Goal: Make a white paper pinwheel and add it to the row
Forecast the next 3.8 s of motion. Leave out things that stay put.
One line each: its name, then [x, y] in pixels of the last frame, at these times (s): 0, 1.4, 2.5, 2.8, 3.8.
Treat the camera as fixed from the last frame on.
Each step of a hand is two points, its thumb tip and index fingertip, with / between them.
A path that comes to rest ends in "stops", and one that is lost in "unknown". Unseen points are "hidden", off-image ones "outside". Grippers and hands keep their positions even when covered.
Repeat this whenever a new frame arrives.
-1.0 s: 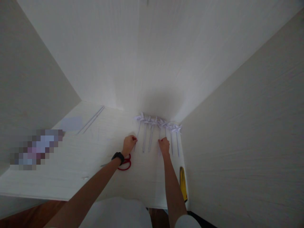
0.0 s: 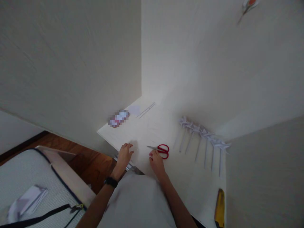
left hand: [135, 149]/[134, 145] [144, 138]/[142, 135] [136, 137]/[135, 134] [146, 138]/[145, 135] [141, 132]/[140, 130]
right hand: [147, 156]/[148, 153] [142, 157]/[143, 155] [154, 145]/[155, 142] [151, 139]/[152, 136] [149, 138]/[150, 135]

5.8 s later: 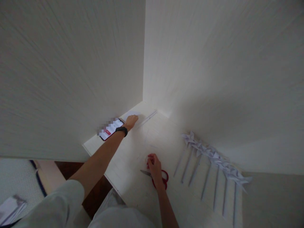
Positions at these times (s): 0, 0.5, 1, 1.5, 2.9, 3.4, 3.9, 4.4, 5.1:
white square paper sheet: [134, 116] [135, 115] [128, 160] [125, 216] [159, 209] [159, 213] [160, 217] outside outside
right hand: [147, 157]/[148, 157] [148, 155]/[147, 155] [146, 159]/[141, 160] [152, 193]/[152, 196] [175, 197]/[176, 202] [175, 199]/[175, 204] [176, 202]/[176, 206] [172, 205]/[173, 204] [150, 211]/[150, 210]

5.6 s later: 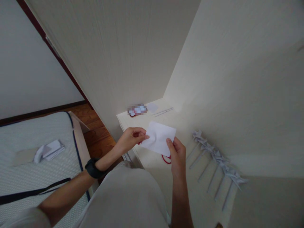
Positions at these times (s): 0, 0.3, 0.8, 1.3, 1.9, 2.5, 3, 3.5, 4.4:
white square paper sheet: [159, 138] [159, 139] [162, 136] [161, 137] [163, 142] [165, 143] [165, 141] [167, 143] [164, 146]
left hand: [152, 137]/[147, 140] [152, 141]/[147, 140] [156, 133]/[155, 135] [154, 133]/[153, 136] [155, 136]/[154, 138] [158, 139]/[155, 140] [157, 140]/[154, 143] [160, 139]/[159, 139] [158, 142]/[157, 142]
right hand: [167, 138]/[163, 137] [167, 138]/[163, 137] [172, 138]/[166, 138] [175, 150]/[172, 131] [176, 161]/[165, 136] [158, 151]/[162, 146] [162, 141]/[164, 137] [159, 141]/[163, 137] [161, 141]/[161, 141]

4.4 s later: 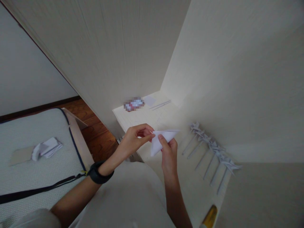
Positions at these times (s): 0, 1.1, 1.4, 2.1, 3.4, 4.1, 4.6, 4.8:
white square paper sheet: [161, 140] [161, 141] [161, 142] [167, 147] [164, 147] [162, 148] [161, 146] [161, 146]
left hand: [155, 136]/[154, 136] [155, 137]/[154, 137] [154, 137]/[154, 137] [161, 140]/[158, 142] [157, 140]/[153, 143] [155, 141]/[152, 143] stops
right hand: [158, 135]/[159, 135] [158, 135]/[158, 136] [157, 135]/[158, 136] [163, 140]/[163, 142] [168, 140]/[167, 143] [171, 140]/[169, 145] [172, 139]/[171, 140] [172, 140]/[173, 139]

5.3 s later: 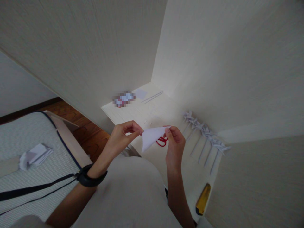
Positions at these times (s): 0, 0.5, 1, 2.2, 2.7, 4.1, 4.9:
white square paper sheet: [152, 136] [150, 136] [150, 137] [149, 131] [154, 129] [157, 127] [151, 132]
left hand: [144, 131]/[141, 134] [142, 131]/[140, 134] [142, 131]/[140, 134] [137, 135]/[145, 138] [144, 133]/[146, 134] [149, 130]/[147, 133] [144, 129]/[141, 131]
right hand: [166, 128]/[164, 129] [164, 128]/[162, 128] [167, 127]/[163, 129] [152, 132]/[146, 140] [150, 134]/[150, 137] [150, 131]/[150, 131] [154, 127]/[155, 134]

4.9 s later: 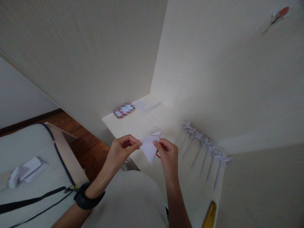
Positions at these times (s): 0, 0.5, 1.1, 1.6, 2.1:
white square paper sheet: [150, 146] [152, 148] [150, 153] [151, 145] [146, 137]
left hand: [143, 144]/[140, 146] [144, 146]/[139, 149] [143, 148]/[139, 151] [142, 144]/[140, 145] [138, 138]/[136, 139]
right hand: [153, 141]/[154, 148] [158, 138]/[159, 144] [163, 135]/[162, 139] [197, 174]/[169, 195] unknown

